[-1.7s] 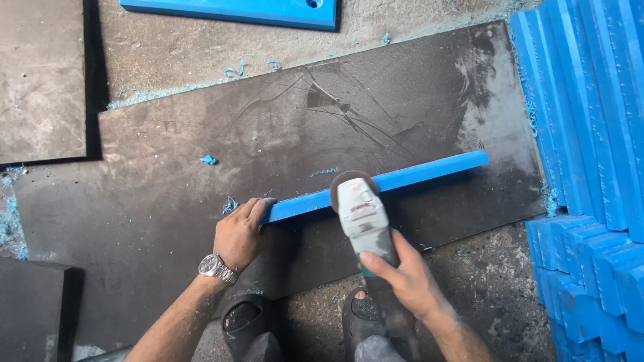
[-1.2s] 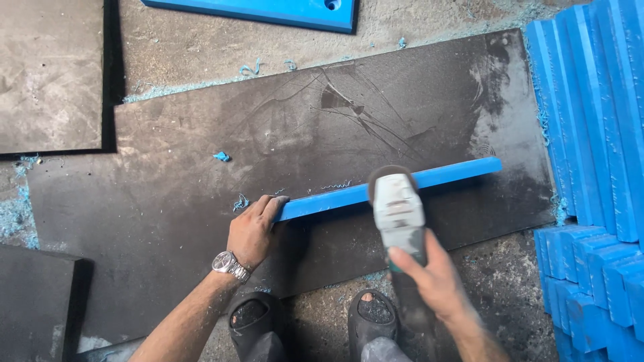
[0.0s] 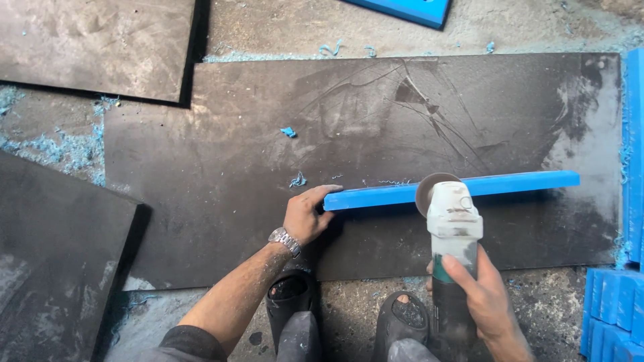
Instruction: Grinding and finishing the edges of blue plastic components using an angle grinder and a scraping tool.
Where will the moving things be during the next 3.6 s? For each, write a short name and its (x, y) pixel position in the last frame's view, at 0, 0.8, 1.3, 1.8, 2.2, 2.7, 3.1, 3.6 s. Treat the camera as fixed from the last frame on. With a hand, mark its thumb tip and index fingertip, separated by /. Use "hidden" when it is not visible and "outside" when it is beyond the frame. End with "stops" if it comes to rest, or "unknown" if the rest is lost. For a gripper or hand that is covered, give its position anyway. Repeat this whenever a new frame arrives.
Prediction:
blue plastic bar with two holes: (448, 190) (447, 188) (452, 191) (444, 188) (447, 190) (431, 183) (445, 181) (435, 167)
white and green angle grinder: (453, 249) (384, 249) (436, 259) (387, 250) (561, 252) (487, 241) (593, 234) (576, 268)
left hand: (332, 209)/(338, 186) (330, 211)/(335, 187) (330, 209)/(338, 186) (323, 211)/(323, 187) (331, 207)/(334, 184) (364, 199)/(370, 174) (367, 199)/(376, 174) (336, 185)/(333, 164)
right hand: (447, 257)/(441, 243) (378, 265)/(381, 242) (431, 274)/(425, 251) (388, 264)/(380, 244) (568, 250)/(545, 239) (490, 258)/(481, 237) (602, 234)/(571, 227) (583, 274)/(554, 261)

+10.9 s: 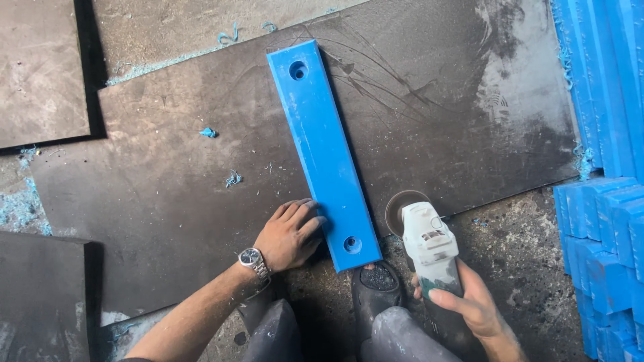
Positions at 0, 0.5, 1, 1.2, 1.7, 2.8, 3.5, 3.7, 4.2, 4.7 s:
blue plastic bar with two holes: (324, 156) (326, 161) (308, 177) (305, 186) (300, 191) (297, 192) (301, 174) (294, 173) (317, 184) (317, 193)
white and green angle grinder: (434, 263) (436, 257) (435, 241) (405, 243) (377, 241) (434, 236) (463, 248) (465, 247) (473, 236) (485, 233)
left hand: (317, 242)/(323, 215) (310, 193)/(358, 164) (325, 203)/(318, 150) (312, 199)/(319, 161) (309, 199)/(317, 168) (310, 205)/(315, 169) (305, 201)/(311, 149) (304, 194)/(305, 151) (321, 189)/(326, 172) (327, 194)/(332, 180)
right hand: (437, 292)/(424, 258) (437, 284)/(423, 259) (433, 276)/(423, 246) (402, 275)/(397, 243) (372, 276)/(373, 244) (425, 264)/(418, 239) (461, 265)/(449, 247) (462, 269)/(451, 244) (467, 259)/(460, 235) (479, 247)/(473, 231)

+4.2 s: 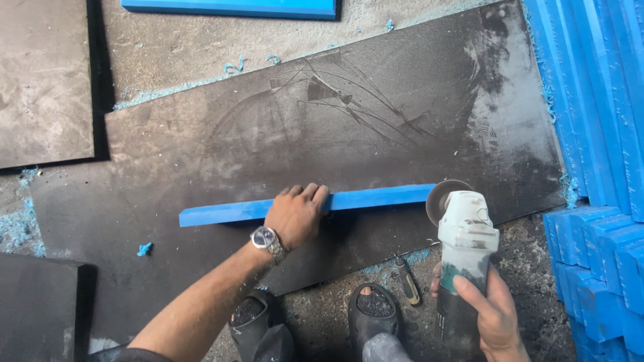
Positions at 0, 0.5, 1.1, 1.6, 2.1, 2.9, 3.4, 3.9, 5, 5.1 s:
blue plastic bar with two holes: (312, 205) (311, 214) (316, 209) (357, 206) (382, 205) (384, 205) (380, 204) (380, 202) (385, 203) (386, 205)
white and green angle grinder: (464, 256) (475, 253) (424, 253) (482, 257) (411, 255) (392, 260) (344, 270) (330, 275) (468, 256) (444, 261)
left hand: (316, 210)/(321, 193) (322, 215)/(326, 201) (291, 220)/(286, 202) (256, 229)/(254, 207) (285, 233)/(279, 211) (276, 234)/(279, 213) stops
right hand: (459, 280)/(451, 255) (470, 268)/(464, 251) (416, 269)/(412, 248) (481, 269)/(472, 249) (404, 269)/(405, 248) (382, 276)/(384, 254) (334, 295)/(338, 263) (325, 302)/(330, 269) (466, 266)/(456, 254) (449, 276)/(438, 257)

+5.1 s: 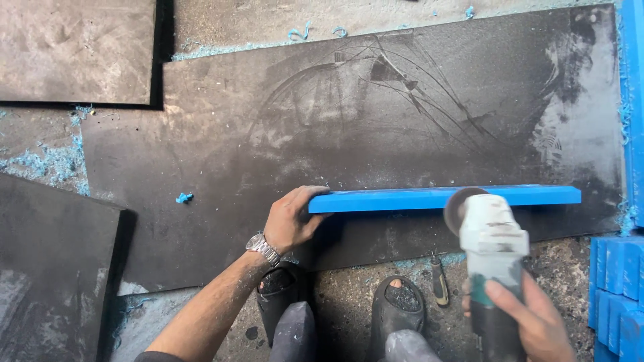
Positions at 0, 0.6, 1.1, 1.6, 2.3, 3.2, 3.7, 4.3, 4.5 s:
blue plastic bar with two holes: (445, 199) (441, 198) (442, 203) (432, 200) (413, 166) (582, 131) (603, 133) (579, 127) (581, 131)
white and green angle grinder: (493, 267) (369, 266) (504, 271) (462, 272) (592, 267) (559, 254) (555, 264) (493, 240) (483, 244)
left hand: (322, 213)/(325, 187) (311, 215)/(319, 188) (316, 218)/(325, 192) (332, 213)/(342, 194) (313, 185)/(310, 166) (545, 215)/(620, 175) (548, 205)/(636, 178) (525, 206)/(625, 182) (539, 211)/(630, 183)
right hand: (498, 283)/(484, 262) (371, 286)/(367, 256) (503, 289)/(491, 270) (463, 284)/(447, 263) (597, 272)/(575, 252) (551, 303)/(551, 268) (540, 322)/(546, 288) (536, 314)/(543, 280) (536, 313)/(543, 278)

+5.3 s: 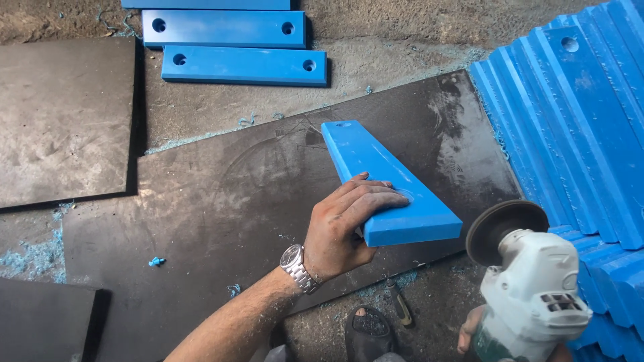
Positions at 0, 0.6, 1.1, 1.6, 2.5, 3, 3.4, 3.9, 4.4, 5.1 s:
blue plastic bar with two holes: (378, 177) (380, 180) (383, 178) (387, 154) (332, 188) (295, 202) (305, 191) (295, 208) (284, 264) (275, 279)
white and green angle grinder: (528, 297) (437, 320) hidden hidden (499, 273) (456, 249) (457, 226) (440, 236) (447, 258) (447, 258)
small scraping tool with black and yellow handle: (399, 303) (399, 303) (399, 303) (399, 303) (399, 303) (399, 303) (399, 303) (399, 303) (379, 301) (349, 231)
left hand: (384, 232)/(401, 200) (402, 246)/(405, 205) (391, 232)/(407, 199) (381, 185)/(388, 148) (306, 239)/(295, 204) (265, 270)/(240, 248) (285, 270)/(255, 232) (292, 265)/(262, 218) (261, 309)/(254, 251) (283, 306)/(271, 252)
right hand: (474, 322)/(475, 284) outside/(447, 329) unknown

